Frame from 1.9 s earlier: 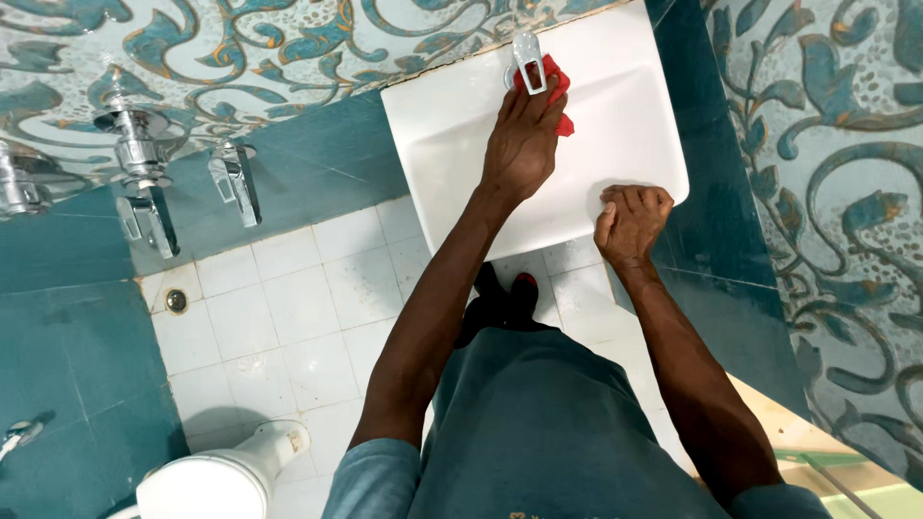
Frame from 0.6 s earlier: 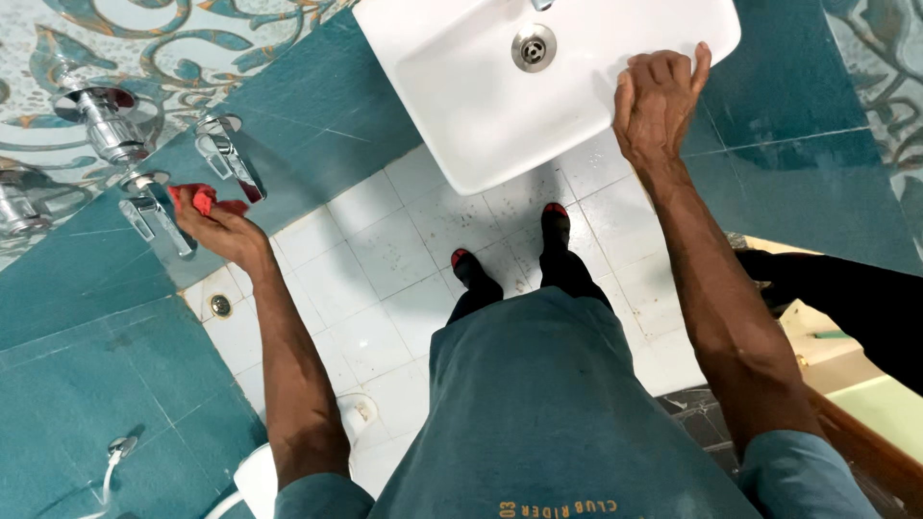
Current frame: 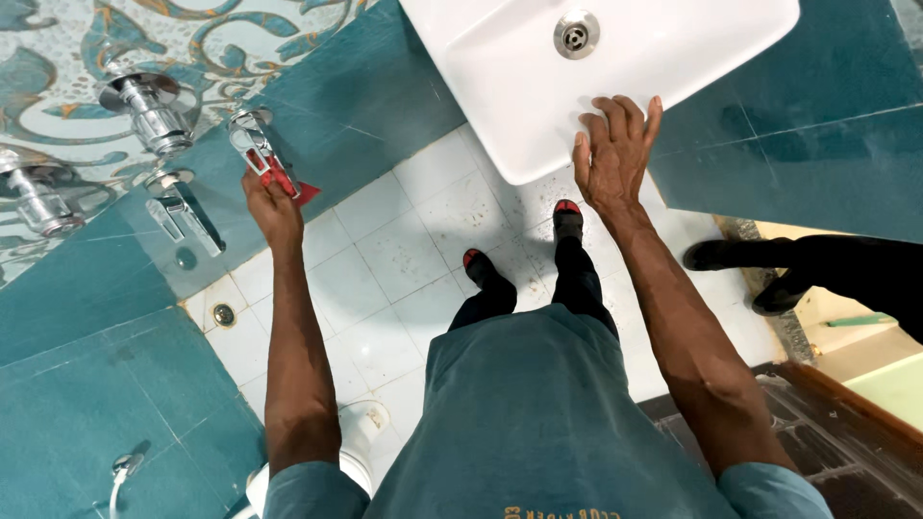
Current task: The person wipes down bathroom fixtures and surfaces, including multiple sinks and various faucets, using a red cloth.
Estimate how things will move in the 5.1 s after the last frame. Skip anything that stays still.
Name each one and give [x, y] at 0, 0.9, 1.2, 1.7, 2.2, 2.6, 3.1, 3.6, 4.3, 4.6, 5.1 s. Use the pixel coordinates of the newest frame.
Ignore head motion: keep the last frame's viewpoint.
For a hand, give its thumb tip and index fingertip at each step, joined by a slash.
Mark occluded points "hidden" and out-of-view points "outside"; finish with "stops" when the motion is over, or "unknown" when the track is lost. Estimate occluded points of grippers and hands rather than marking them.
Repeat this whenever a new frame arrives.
red cloth: [280, 177] [345, 212] [399, 88] outside [566, 67] outside outside outside outside [773, 3] outside
left hand: [262, 169]/[257, 151] [314, 205]/[333, 196] [399, 101]/[384, 64] [507, 21]/outside [557, 91]/outside [514, 53]/outside [501, 49]/outside [501, 51]/outside [497, 50]/[479, 3] stops
right hand: [578, 137]/[582, 124] [583, 130]/[583, 121] [585, 133]/[584, 120] [579, 137]/[583, 121] [569, 89]/[585, 36] outside outside outside outside outside outside

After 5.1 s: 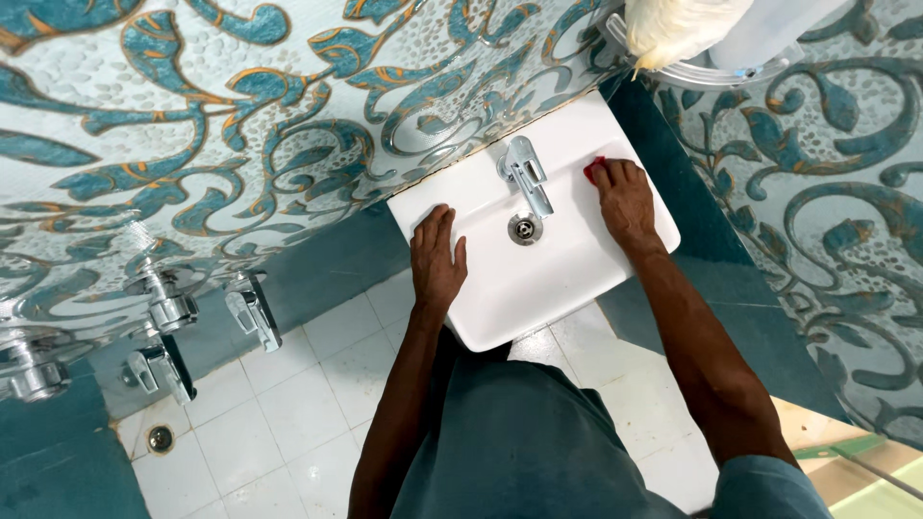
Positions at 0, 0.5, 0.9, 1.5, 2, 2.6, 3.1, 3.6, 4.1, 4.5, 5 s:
red cloth: [594, 170] [488, 295] [530, 299] [482, 334] [596, 271] [592, 200] [589, 146] [457, 233] [431, 201] [455, 261] [446, 256]
left hand: [462, 240]/[449, 210] [461, 235]/[453, 208] [482, 283]/[475, 254] [481, 325]/[479, 299] [482, 337]/[478, 311] [465, 286]/[448, 254] [460, 283]/[453, 253] [444, 315]/[429, 270] [410, 321]/[407, 282] [394, 324]/[392, 290] [402, 308]/[399, 277]
right hand: [603, 186]/[598, 163] [489, 297]/[490, 292] [540, 303]/[540, 305] [494, 351]/[486, 337] [608, 266]/[602, 249] [535, 169]/[536, 146] [574, 173]/[589, 138] [456, 253]/[467, 219] [449, 234]/[436, 205] [459, 282]/[460, 263] [456, 274]/[455, 253]

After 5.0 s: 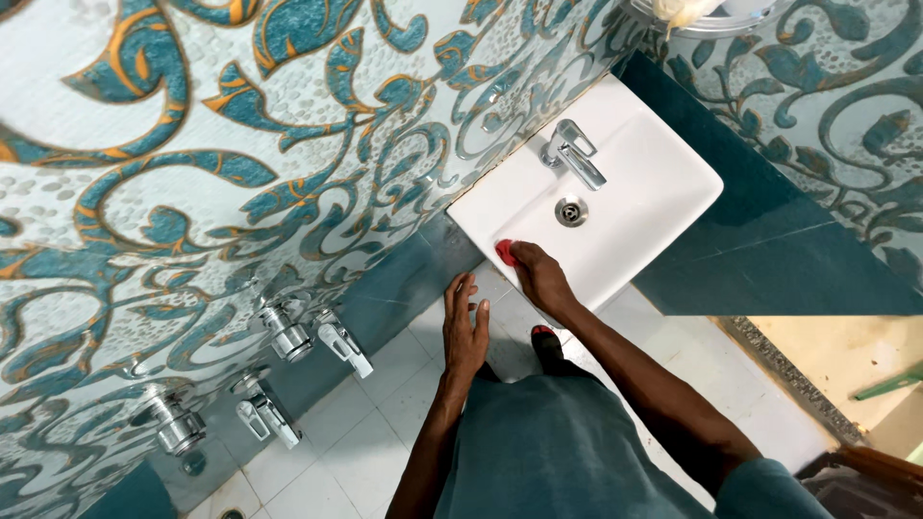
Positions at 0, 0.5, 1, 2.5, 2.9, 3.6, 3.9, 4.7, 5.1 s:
red cloth: [506, 251] [603, 211] [562, 278] [654, 153] [581, 122] [674, 164] [620, 130] [627, 156] [627, 248]
left hand: [485, 302]/[473, 276] [514, 261]/[499, 235] [523, 245]/[502, 221] [529, 250]/[503, 223] stops
right hand: [519, 265]/[514, 247] [612, 224]/[606, 216] [575, 282]/[566, 279] [663, 162]/[662, 154] [603, 138]/[588, 124] [688, 180]/[681, 161] [635, 135]/[632, 120] [649, 169]/[637, 156] [645, 242]/[638, 239]

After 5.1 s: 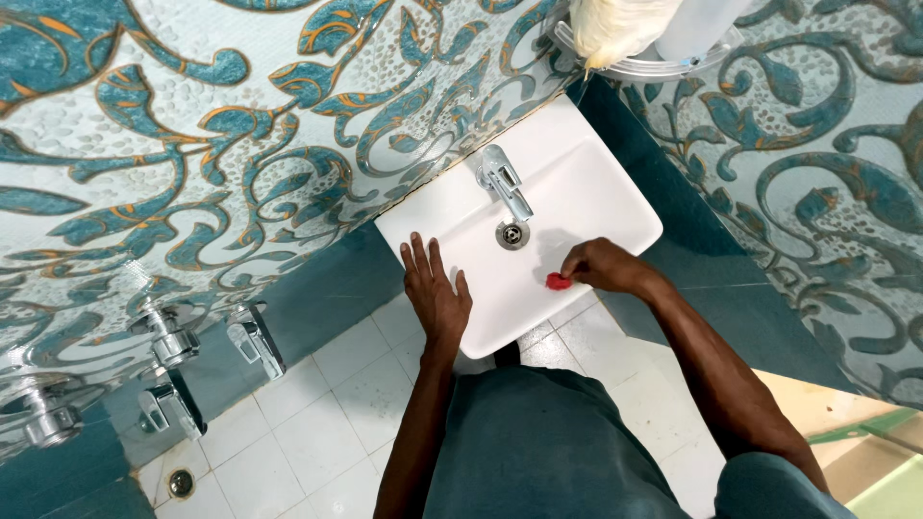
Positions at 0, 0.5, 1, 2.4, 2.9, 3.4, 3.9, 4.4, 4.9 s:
red cloth: [558, 281] [509, 170] [497, 215] hidden [390, 224] [456, 339] [464, 313] [560, 260] [452, 423]
left hand: [460, 271]/[432, 240] [458, 272]/[431, 241] [460, 272]/[433, 241] [435, 297]/[416, 264] [425, 306]/[407, 282] [458, 351]/[441, 323] [449, 364]/[431, 337] [419, 426]/[408, 402] [438, 424]/[426, 390]
right hand: [576, 278]/[572, 274] [522, 183]/[514, 163] [478, 236]/[464, 218] [443, 316]/[427, 303] [404, 237]/[392, 216] [478, 356]/[452, 347] [478, 346]/[467, 325] [570, 280]/[564, 270] [464, 420]/[455, 407]

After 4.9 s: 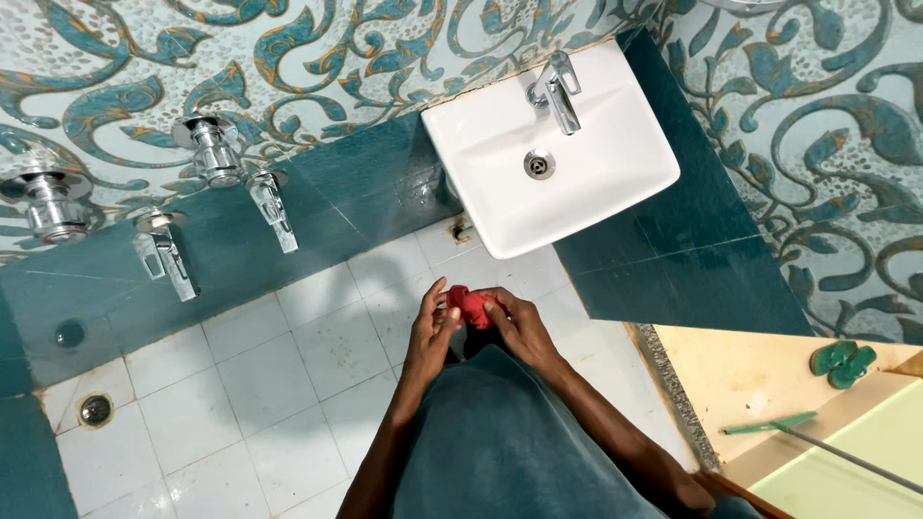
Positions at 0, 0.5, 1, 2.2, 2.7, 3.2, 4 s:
red cloth: [470, 306] [492, 303] [495, 321] [624, 190] [550, 109] [500, 21] [504, 69]
left hand: [456, 306]/[444, 278] [466, 296]/[472, 299] [466, 294]/[478, 308] [611, 202]/[595, 198] [537, 124]/[529, 95] [555, 52]/[551, 28] [490, 65]/[470, 68]
right hand: [487, 298]/[476, 290] [512, 288]/[505, 282] [508, 335]/[493, 299] [654, 169]/[634, 167] [621, 154]/[609, 123] [673, 118]/[685, 105] [663, 121]/[680, 118]

